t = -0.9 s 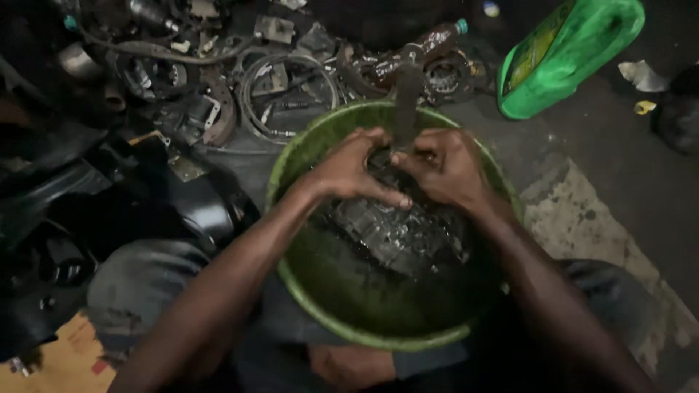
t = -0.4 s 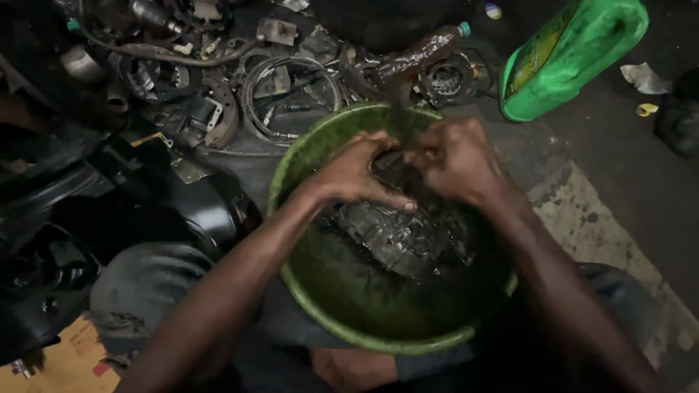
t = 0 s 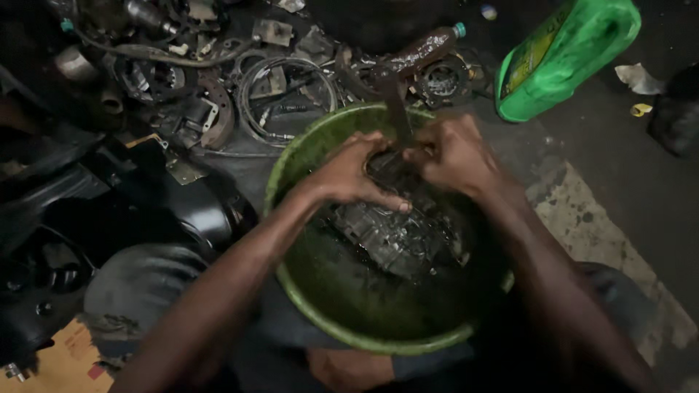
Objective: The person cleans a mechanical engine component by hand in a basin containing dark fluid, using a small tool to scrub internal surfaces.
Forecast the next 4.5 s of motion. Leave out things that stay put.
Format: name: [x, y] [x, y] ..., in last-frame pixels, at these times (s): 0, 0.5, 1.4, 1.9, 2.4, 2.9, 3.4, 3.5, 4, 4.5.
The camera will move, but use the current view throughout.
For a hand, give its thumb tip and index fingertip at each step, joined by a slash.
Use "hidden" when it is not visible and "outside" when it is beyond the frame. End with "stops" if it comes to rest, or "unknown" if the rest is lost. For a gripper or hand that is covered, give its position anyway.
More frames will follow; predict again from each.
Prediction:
dark metal engine casing: [395, 221] [390, 227] [387, 234] [384, 235] [383, 231] [387, 232] [384, 227] [379, 232] [385, 230] [384, 227]
flat metal scraper blade: [398, 115] [475, 124] [455, 161] [459, 162] [451, 187] [442, 171] [460, 185] [470, 179] [499, 162] [473, 190]
left hand: [401, 218]/[395, 154] [391, 227]/[399, 156] [395, 235]/[398, 160] [390, 234]/[403, 168] [395, 233]/[406, 169] [397, 233]/[407, 170] [398, 240]/[408, 174] [399, 243]/[407, 182] [414, 255]/[410, 191] [411, 252]/[404, 196]
right hand: [409, 179]/[401, 165] [425, 163]/[442, 150] [408, 179]/[413, 171] [414, 201]/[411, 195] [423, 209]/[418, 204] [429, 204]/[422, 198] [441, 208]/[430, 205] [442, 210]/[431, 205] [439, 207]/[439, 190] [451, 208]/[433, 202]

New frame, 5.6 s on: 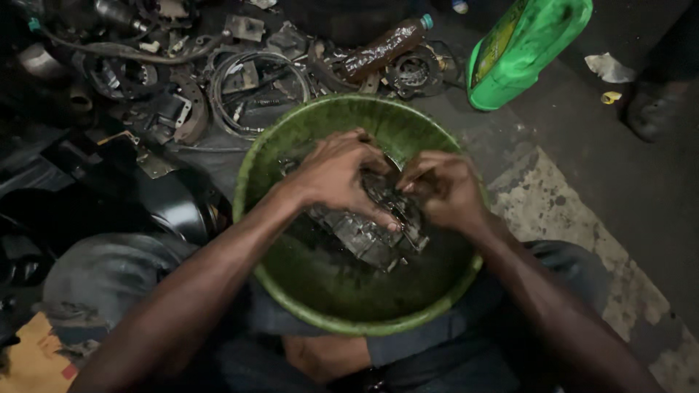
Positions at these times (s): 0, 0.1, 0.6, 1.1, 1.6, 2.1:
dark metal engine casing: [358, 212] [357, 213] [359, 212] [353, 210] [351, 205] [361, 198]
flat metal scraper blade: [428, 180] [425, 178] [431, 151] [450, 213] [461, 186] [450, 158]
left hand: [382, 234]/[380, 175] [382, 235]/[380, 173] [382, 235]/[380, 177] [383, 227]/[385, 172] [395, 207]/[386, 161] [413, 179]/[391, 146]
right hand: [424, 189]/[408, 184] [425, 195]/[407, 194] [418, 197]/[405, 192] [438, 212]/[418, 209] [435, 194]/[430, 190] [445, 179]/[444, 170]

